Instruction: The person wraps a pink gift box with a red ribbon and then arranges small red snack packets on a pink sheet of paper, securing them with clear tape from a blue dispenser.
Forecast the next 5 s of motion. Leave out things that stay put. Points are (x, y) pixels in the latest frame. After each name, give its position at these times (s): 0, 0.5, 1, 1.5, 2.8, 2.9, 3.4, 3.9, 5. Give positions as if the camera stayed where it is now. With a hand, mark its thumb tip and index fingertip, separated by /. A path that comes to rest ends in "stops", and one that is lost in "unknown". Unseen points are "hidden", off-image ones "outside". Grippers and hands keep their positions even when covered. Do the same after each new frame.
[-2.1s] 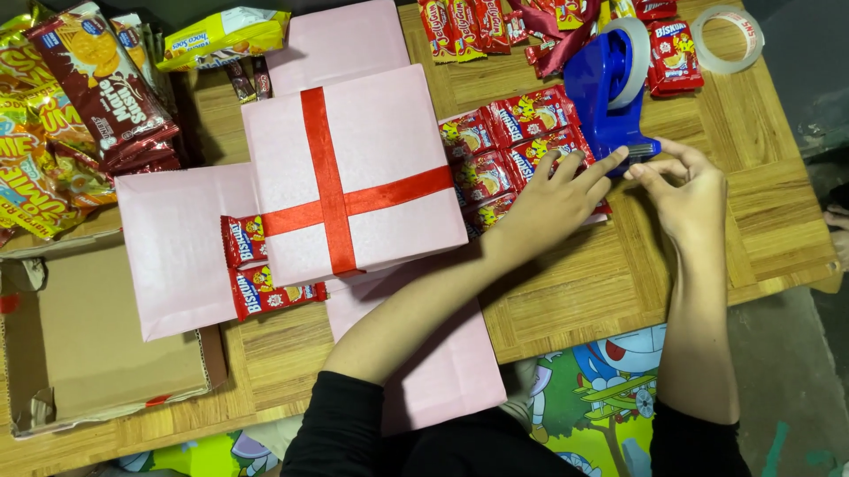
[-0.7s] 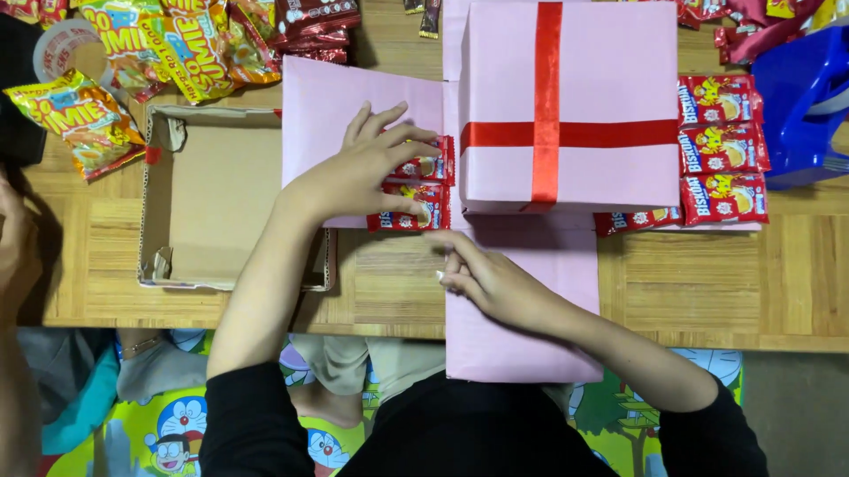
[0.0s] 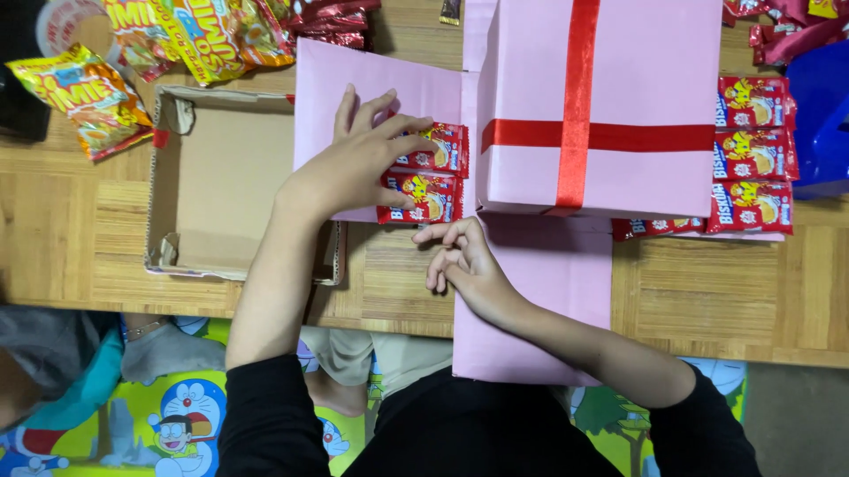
red Biskuat snack packet: outside outside outside outside outside outside outside outside (616, 304)
piece of clear tape: (419, 236) (414, 232) (414, 231) (428, 218) hidden hidden hidden hidden hidden
left hand: (398, 205)/(432, 150) (406, 205)/(435, 155) (418, 212)/(423, 148) (417, 210)/(426, 151) (540, 353)/(544, 322) (592, 350)/(594, 326) (845, 247)/outside (837, 133)/outside (579, 373)/(577, 358)
right hand: (448, 268)/(453, 243) (446, 268)/(447, 228) (451, 273)/(446, 232) (424, 236)/(437, 225) (580, 276)/(589, 275) (618, 268)/(625, 267) outside outside (628, 329)/(603, 274)

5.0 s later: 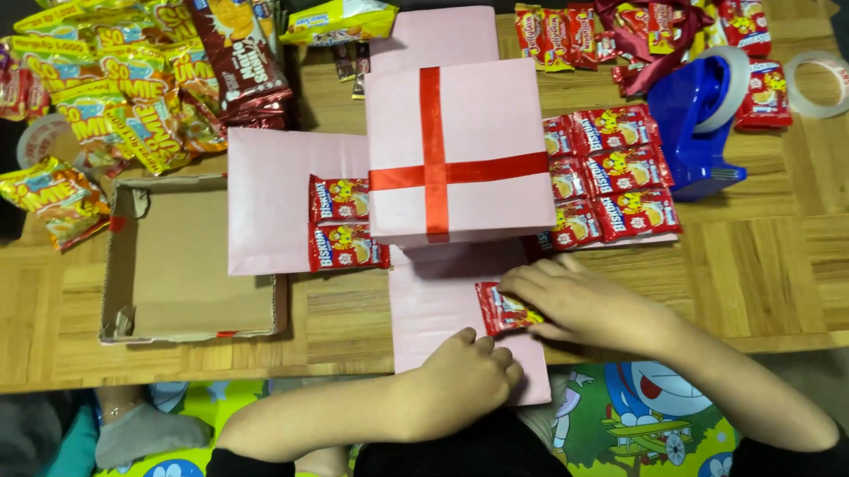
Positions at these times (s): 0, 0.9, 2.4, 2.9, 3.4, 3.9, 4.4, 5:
red Biskuat snack packet: (512, 306) (465, 289) (352, 153) (348, 159) (336, 145) stops
left hand: (502, 377)/(501, 365) (462, 322)/(447, 274) (356, 165)/(358, 137) (345, 179)/(353, 156) (401, 334)/(409, 326) (596, 294)/(620, 280) (669, 222)/(685, 189) (662, 223)/(679, 177)
right hand: (539, 330)/(506, 283) (481, 340)/(474, 325) (332, 285)/(324, 227) (335, 286)/(324, 231) (466, 303)/(495, 300) (701, 151)/(700, 145) (712, 155)/(734, 135) (716, 160)/(755, 136)

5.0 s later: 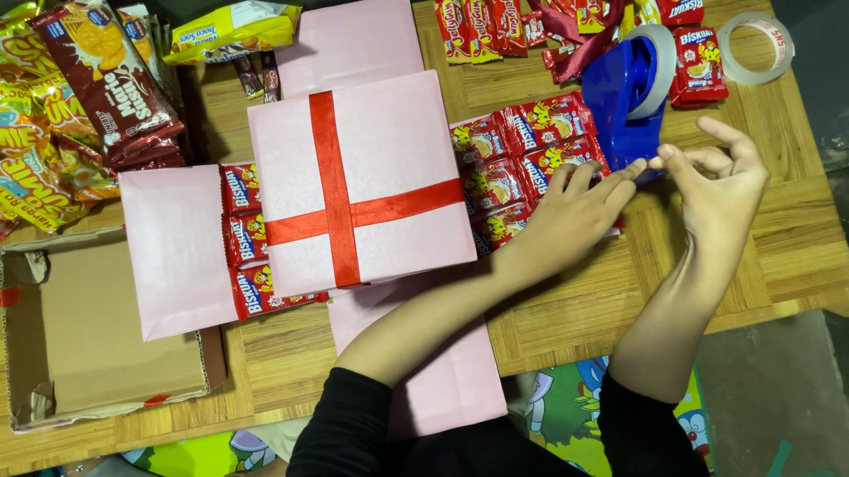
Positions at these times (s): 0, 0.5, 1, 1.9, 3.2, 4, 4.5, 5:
piece of clear tape: (654, 160) (650, 183) (645, 188) (662, 201) (361, 321) (254, 193) (282, 186) (284, 189)
left hand: (618, 223)/(630, 176) (612, 211)/(627, 174) (612, 208)/(626, 177) (598, 246)/(607, 219) (348, 318)/(342, 324) (276, 204)/(258, 201) (288, 189)/(281, 190) (288, 189)/(282, 190)
right hand: (668, 152)/(705, 123) (661, 183)/(686, 148) (656, 188)/(675, 153) (673, 208)/(682, 183) (403, 354)/(382, 319) (295, 341)/(266, 298) (275, 318)/(264, 261) (274, 318)/(263, 261)

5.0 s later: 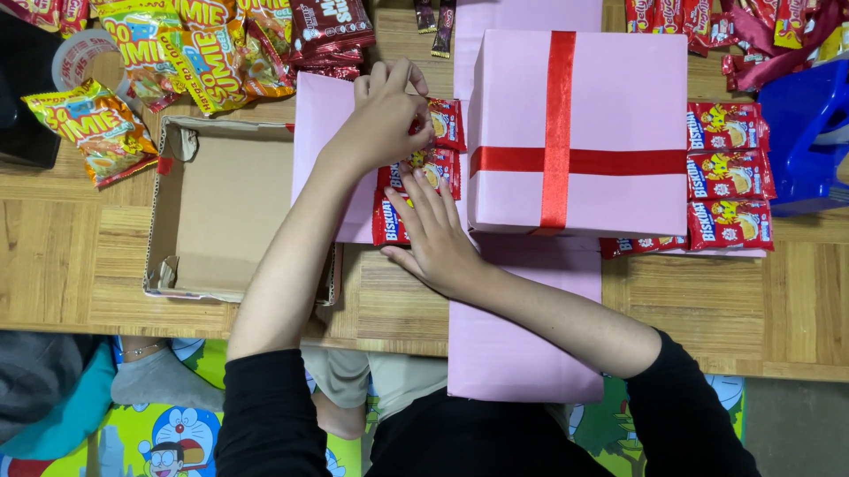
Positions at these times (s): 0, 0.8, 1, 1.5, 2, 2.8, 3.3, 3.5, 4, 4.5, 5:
piece of clear tape: hidden hidden hidden hidden hidden hidden (822, 178) (817, 206) (800, 220) (815, 246) (619, 310)
left hand: (424, 126)/(416, 126) (424, 137)/(419, 133) (425, 137)/(419, 130) (417, 130)/(431, 101) (404, 235)/(407, 229) (727, 307)/(740, 302) (754, 249)/(780, 219) (754, 244)/(786, 207) (748, 236)/(782, 203) (752, 250)/(776, 229) (603, 327)/(608, 284)
right hand: (380, 250)/(390, 190) (379, 249)/(389, 190) (380, 249)/(390, 190) (381, 252)/(391, 192) (473, 316)/(504, 311) outside (839, 174)/outside (832, 205)/outside (811, 219)/(840, 198) (821, 236)/(848, 199) (639, 324)/(624, 309)

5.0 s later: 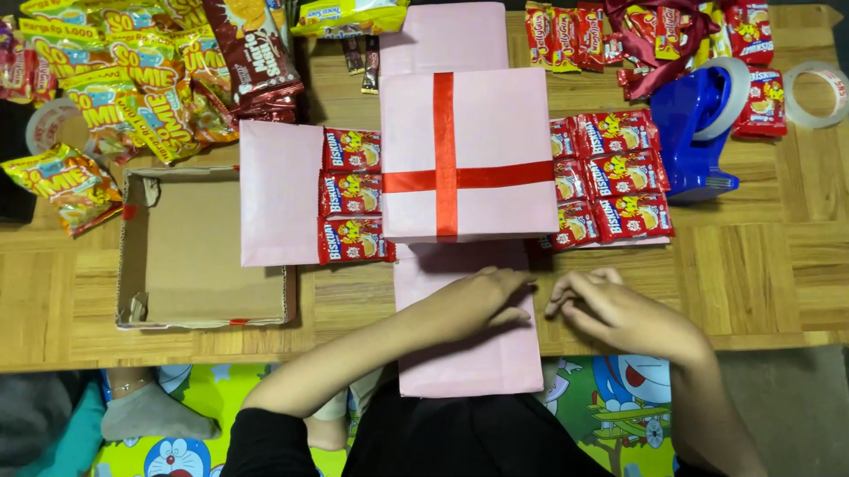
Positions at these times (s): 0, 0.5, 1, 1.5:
piece of clear tape: (552, 302) (465, 300) (441, 301) (358, 226)
left hand: (527, 318)/(531, 279) (458, 311)/(461, 289) (429, 304)/(430, 294) (357, 236)/(360, 212)
right hand: (570, 313)/(558, 301) (495, 323)/(485, 316) (467, 322)/(456, 312) (431, 341)/(423, 336)

